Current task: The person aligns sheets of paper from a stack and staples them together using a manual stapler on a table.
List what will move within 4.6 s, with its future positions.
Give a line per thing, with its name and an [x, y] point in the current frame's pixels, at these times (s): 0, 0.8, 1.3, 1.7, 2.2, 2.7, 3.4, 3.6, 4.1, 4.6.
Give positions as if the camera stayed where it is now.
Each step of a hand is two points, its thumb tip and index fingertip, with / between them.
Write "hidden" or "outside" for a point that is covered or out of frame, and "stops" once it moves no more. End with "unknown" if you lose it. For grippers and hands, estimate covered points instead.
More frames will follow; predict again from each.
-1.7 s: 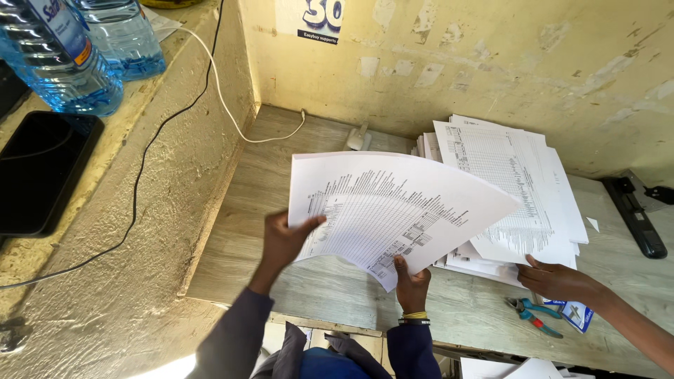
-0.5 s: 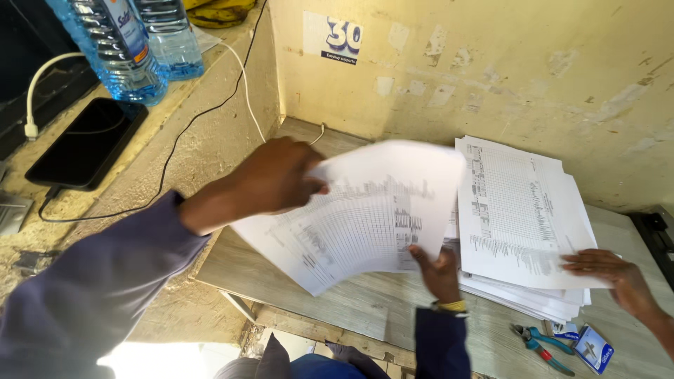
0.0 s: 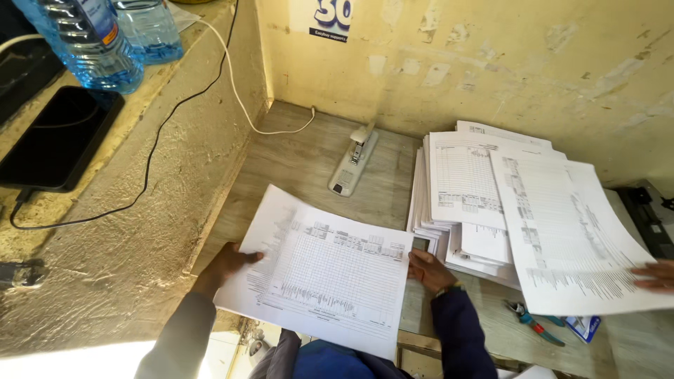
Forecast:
sheaf of printed forms: [321, 272] [362, 228] [353, 246] [355, 256] [343, 249] [321, 225] [386, 196] [373, 221] [375, 217] [364, 217]
left hand: [268, 259]/[264, 256] [273, 231]/[265, 220] [274, 227]/[268, 226] [280, 245]/[267, 241] [284, 238]/[274, 229] [249, 212]/[196, 189] [321, 207]/[310, 222] [328, 222]/[317, 229] [329, 219]/[321, 213] [321, 232]/[311, 225]
right hand: [404, 255]/[397, 253] [473, 278]/[474, 266] [449, 283]/[458, 273] [429, 291]/[437, 274] [418, 254]/[421, 246] [370, 230]/[363, 220] [442, 257]/[434, 256] [429, 263]/[422, 265] [428, 248]/[424, 252] [409, 258]/[411, 255]

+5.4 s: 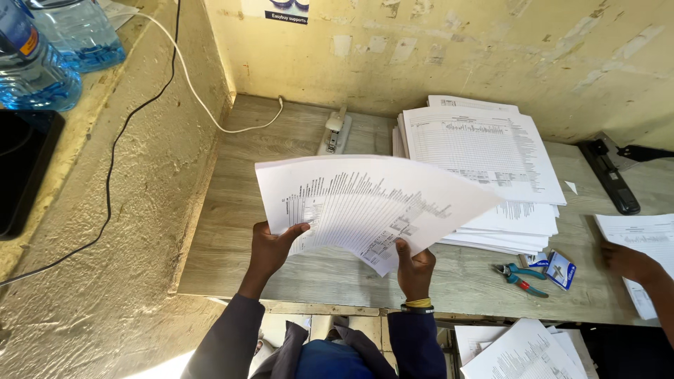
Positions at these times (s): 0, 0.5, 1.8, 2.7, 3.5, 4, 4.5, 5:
sheaf of printed forms: [358, 208] [364, 209] [268, 205] [276, 255] [273, 277] [274, 273] stops
light grey stapler: [335, 137] [335, 137] hidden [347, 166] [350, 202] stops
left hand: [310, 231]/[303, 225] [303, 182]/[308, 170] [205, 259]/[170, 289] [247, 319]/[254, 338] [234, 342]/[243, 344] [243, 331]/[235, 342] [240, 330]/[240, 336] [239, 333]/[240, 339]
right hand: [399, 246]/[397, 247] [396, 242]/[394, 243] [433, 171]/[424, 175] [342, 169]/[334, 167] [368, 201]/[344, 192] [369, 203]/[343, 194] [368, 200]/[342, 188] [365, 196]/[341, 188]

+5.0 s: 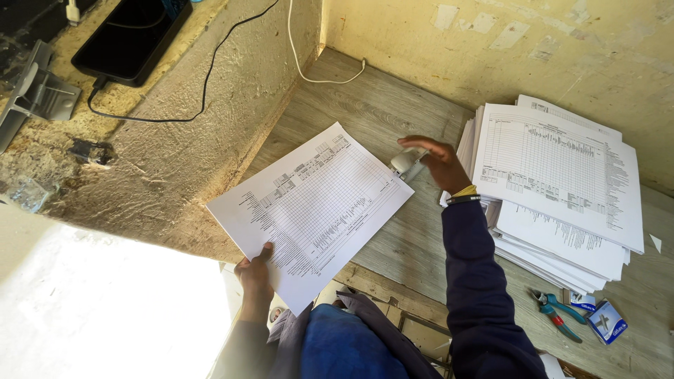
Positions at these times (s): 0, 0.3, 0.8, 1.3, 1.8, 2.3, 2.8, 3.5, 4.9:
sheaf of printed forms: [312, 213] [313, 214] [308, 206] [303, 211] [319, 225] [329, 229] [331, 231] [326, 229] [334, 249]
light grey stapler: [406, 164] [407, 162] [407, 159] [402, 165] [396, 173] [396, 173] [413, 156] [416, 163] [379, 171]
left hand: [266, 253]/[265, 259] [271, 250]/[269, 258] [275, 241]/[272, 250] [271, 246]/[254, 260] [279, 257]/[273, 265] [292, 273]/[286, 275] [298, 273]/[295, 273] [295, 272]/[289, 277] [297, 287]/[290, 292]
right hand: [421, 166]/[399, 151] [379, 162]/[369, 170] [351, 182]/[361, 187] [347, 182]/[354, 192] [377, 135]/[374, 162] [379, 132]/[377, 163] [369, 144]/[366, 173] [366, 149]/[366, 166] [361, 120]/[364, 151]

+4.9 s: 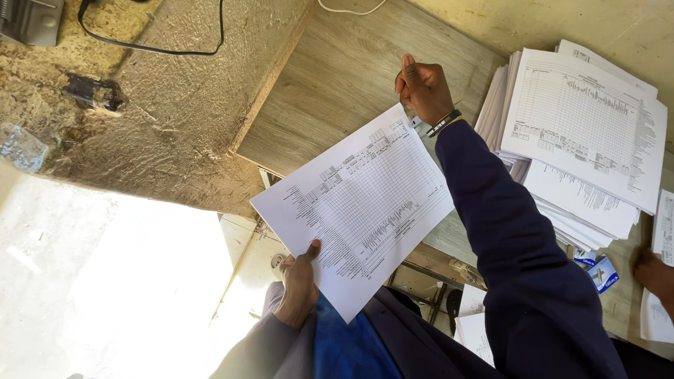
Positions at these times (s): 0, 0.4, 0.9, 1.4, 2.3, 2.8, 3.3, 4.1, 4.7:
sheaf of printed forms: [358, 208] [353, 210] [355, 205] [363, 212] [424, 239] [459, 215] [458, 199] [468, 198] [450, 193]
light grey stapler: [419, 125] [432, 106] [430, 121] stops
left hand: [322, 247]/[312, 251] [319, 245]/[311, 247] [315, 246]/[309, 250] [333, 261]/[315, 259] [369, 240]/[368, 239] [380, 225]/[382, 215] [372, 218]/[373, 208] [368, 224]/[370, 215] [353, 218]/[353, 214]
right hand: [405, 62]/[402, 101] [368, 99]/[378, 122] [400, 84]/[399, 100] [422, 264]/[394, 257] [453, 299]/[457, 278] [489, 283]/[494, 257] [490, 273]/[495, 249] [492, 273]/[499, 250] [500, 272]/[497, 246]

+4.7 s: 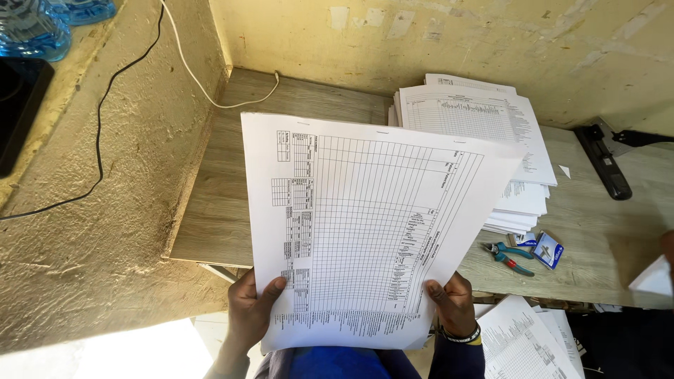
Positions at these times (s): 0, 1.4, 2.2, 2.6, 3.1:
sheaf of printed forms: [363, 232] [374, 189] [398, 217] [420, 269] outside
left hand: [283, 286]/[285, 281] [302, 249]/[305, 248] [314, 234]/[313, 229] [309, 217]/[311, 213] [285, 243]/[287, 242]
right hand: [432, 288]/[425, 264] [428, 250]/[424, 241] [407, 261]/[406, 250] [430, 319]/[433, 311] outside

